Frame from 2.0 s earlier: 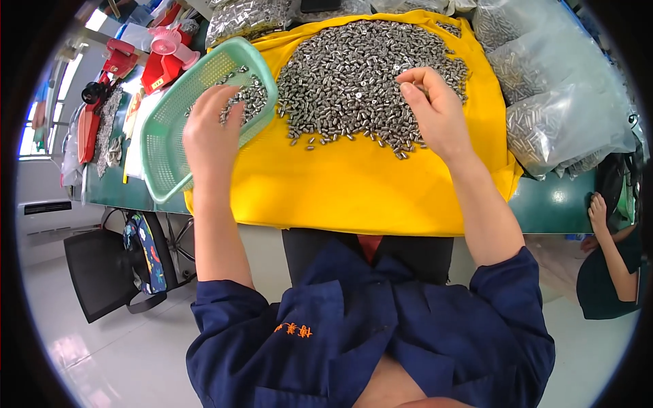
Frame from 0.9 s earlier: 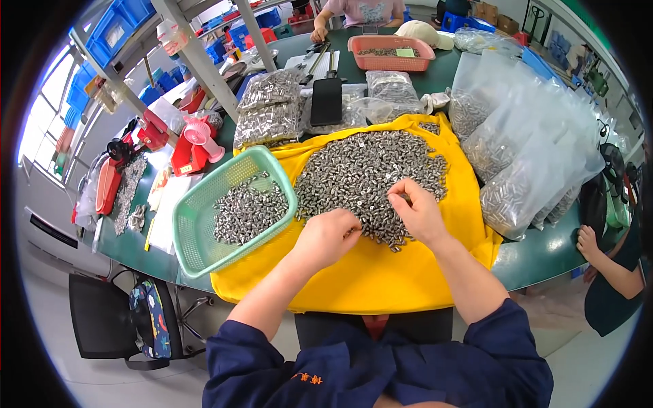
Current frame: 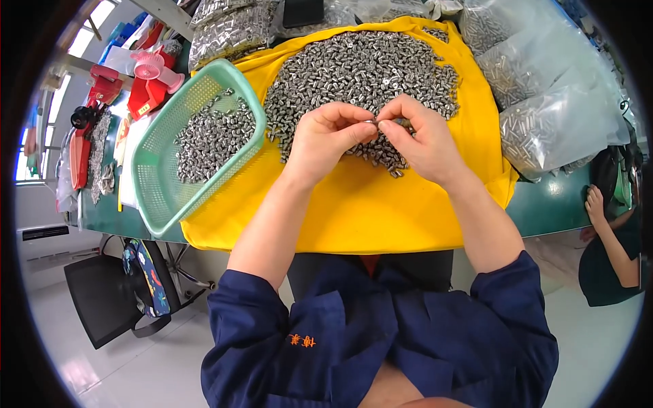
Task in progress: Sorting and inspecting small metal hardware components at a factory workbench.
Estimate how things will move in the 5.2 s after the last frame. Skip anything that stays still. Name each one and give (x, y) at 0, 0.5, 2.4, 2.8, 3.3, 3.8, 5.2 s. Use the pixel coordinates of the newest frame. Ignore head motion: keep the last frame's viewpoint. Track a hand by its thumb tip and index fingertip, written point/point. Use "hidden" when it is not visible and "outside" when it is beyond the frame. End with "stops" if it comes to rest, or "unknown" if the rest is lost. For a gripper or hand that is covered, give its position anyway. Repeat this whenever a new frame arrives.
small metal pin gauge: (394, 121) hidden hidden hidden hidden hidden (425, 95)
few small silver metal sleeves: (372, 121) (349, 127) (342, 122) (342, 121) (339, 120) (337, 120) (203, 111)
left hand: (368, 127)/(368, 117) (347, 134)/(348, 125) (335, 124)/(338, 113) (335, 127)/(339, 116) (330, 121)/(336, 113) (328, 122)/(332, 113) (198, 115)/(197, 106)
right hand: (384, 125)/(382, 121) (365, 134)/(372, 130) (364, 127)/(370, 125) (362, 125)/(369, 127) (356, 128)/(366, 124) (356, 128)/(366, 125) (410, 94)/(413, 94)

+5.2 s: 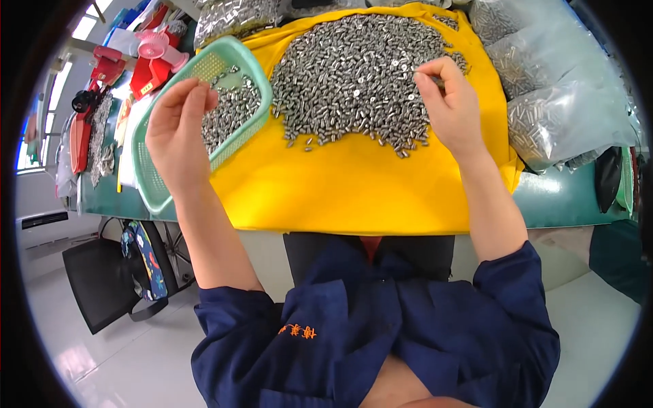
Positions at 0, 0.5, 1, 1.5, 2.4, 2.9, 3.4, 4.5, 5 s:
small metal pin gauge: (433, 79) (423, 83) (421, 84) (407, 98) (396, 106) (405, 101) (404, 102) (436, 92) (426, 99)
left hand: (201, 90)/(200, 81) (336, 137)/(333, 131) (336, 147)/(334, 141) (366, 98)/(370, 90) (373, 107)/(378, 101) (358, 95)/(363, 88) (366, 102)/(374, 94) (236, 89)/(236, 81) outside
right hand: (417, 77)/(420, 76) (409, 79)/(410, 79) (407, 82)/(409, 80) (396, 98)/(396, 95) (390, 108)/(396, 106) (393, 102)/(397, 99) (392, 103)/(394, 100) (423, 86)/(423, 86) (412, 99)/(415, 91)

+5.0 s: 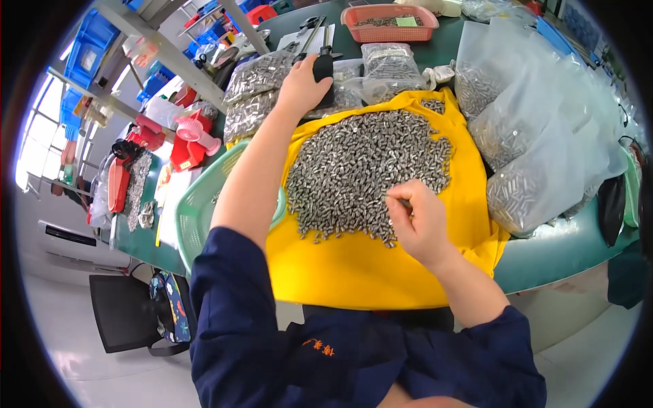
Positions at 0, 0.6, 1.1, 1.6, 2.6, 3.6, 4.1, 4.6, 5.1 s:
small metal pin gauge: (401, 202) (410, 198) (406, 197) (401, 196) (392, 194) (393, 199) (393, 200) (386, 201) (392, 200)
few small silver metal sleeves: hidden hidden hidden hidden (370, 185) (371, 193) (377, 200) stops
left hand: (329, 79)/(313, 53) (337, 79)/(307, 60) (318, 54)/(294, 38) (369, 233)/(376, 216) (363, 188)/(369, 180) (362, 193)/(369, 186) (369, 201)/(375, 193) (372, 201)/(376, 191) (364, 196)/(370, 190)

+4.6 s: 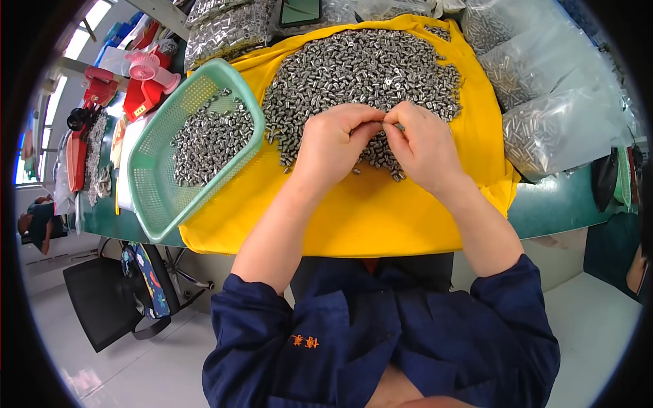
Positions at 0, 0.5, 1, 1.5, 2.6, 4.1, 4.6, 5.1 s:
small metal pin gauge: (394, 124) (404, 122) (400, 125) (419, 106) (411, 116) (408, 119) (401, 123) (424, 107)
left hand: (375, 124)/(380, 112) (367, 117)/(374, 110) (373, 122)/(378, 115) (199, 135)/(189, 121) (376, 119)/(377, 107) (368, 117)/(373, 108) (375, 122)/(378, 114) (211, 125)/(204, 111)
right hand: (390, 125)/(396, 123) (396, 121)/(397, 117) (396, 126)/(398, 124) (404, 104)/(405, 103) (398, 118)/(398, 115) (397, 121)/(397, 116) (395, 126)/(397, 122) (408, 104)/(411, 105)

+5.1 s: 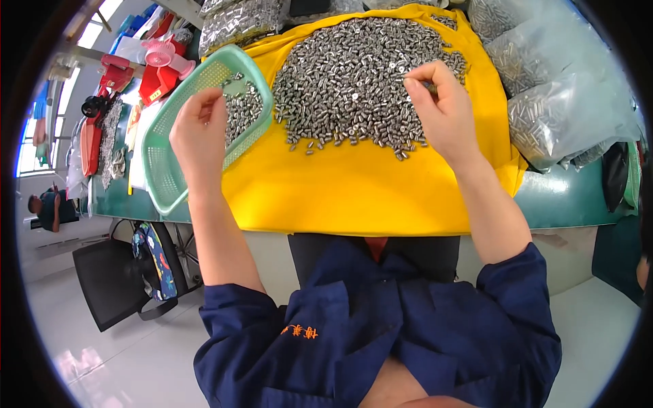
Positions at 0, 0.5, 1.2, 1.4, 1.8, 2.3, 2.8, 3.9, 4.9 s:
small metal pin gauge: (424, 85) (421, 78) (417, 83) (414, 90) (413, 93) (410, 98) (403, 97) (420, 83) (410, 90)
few small silver metal sleeves: hidden hidden (393, 77) (391, 86) (392, 91) (394, 96) (394, 97) (381, 76) (396, 87)
left hand: (223, 102)/(216, 89) (333, 141)/(328, 137) (386, 80)/(387, 73) (383, 88)/(388, 82) unknown
right hand: (409, 82)/(412, 83) (405, 76)/(407, 75) (407, 84)/(409, 84) (405, 90)/(405, 89) (403, 93)/(404, 91) (404, 99)/(406, 96) (400, 98)/(408, 97) (405, 84)/(409, 84) (403, 92)/(409, 91)

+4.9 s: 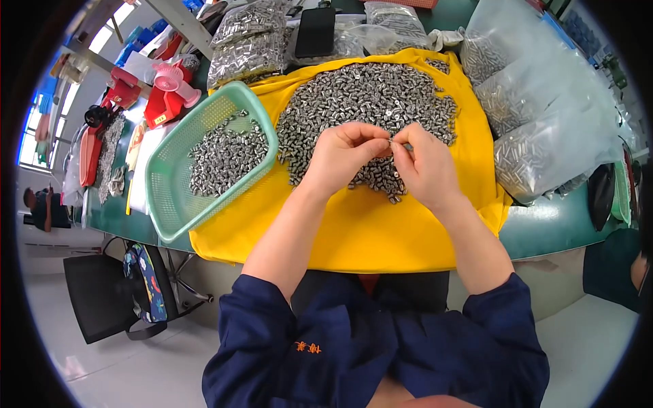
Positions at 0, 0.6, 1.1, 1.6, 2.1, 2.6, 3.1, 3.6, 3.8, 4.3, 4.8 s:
small metal pin gauge: (403, 145) (422, 142) (421, 125) (419, 132) (407, 144) (402, 150) (400, 152) (388, 153) (394, 150) (388, 154) (376, 162)
few small silver metal sleeves: (390, 141) (359, 134) hidden hidden hidden hidden hidden hidden hidden hidden hidden
few small silver metal sleeves: hidden hidden hidden hidden (372, 143) (379, 149) (378, 151) (376, 151) (382, 148) (364, 151) (362, 159)
left hand: (381, 142)/(385, 137) (347, 132)/(347, 127) (224, 153)/(219, 142) (350, 173)/(350, 165) (364, 143)/(372, 134) (368, 150)/(375, 141) (371, 151)/(376, 144) (375, 156)/(377, 146) (369, 151)/(372, 140) (356, 153)/(360, 144) (358, 160)/(361, 152)
right hand: (396, 147)/(402, 145) (406, 142)/(410, 142) (405, 123)/(409, 123) (406, 131)/(409, 129) (395, 145)/(397, 140) (391, 150)/(393, 147) (389, 154)/(392, 151) (384, 154)/(391, 152) (387, 152)/(394, 151) (381, 155)/(384, 152) (377, 162)/(381, 161)

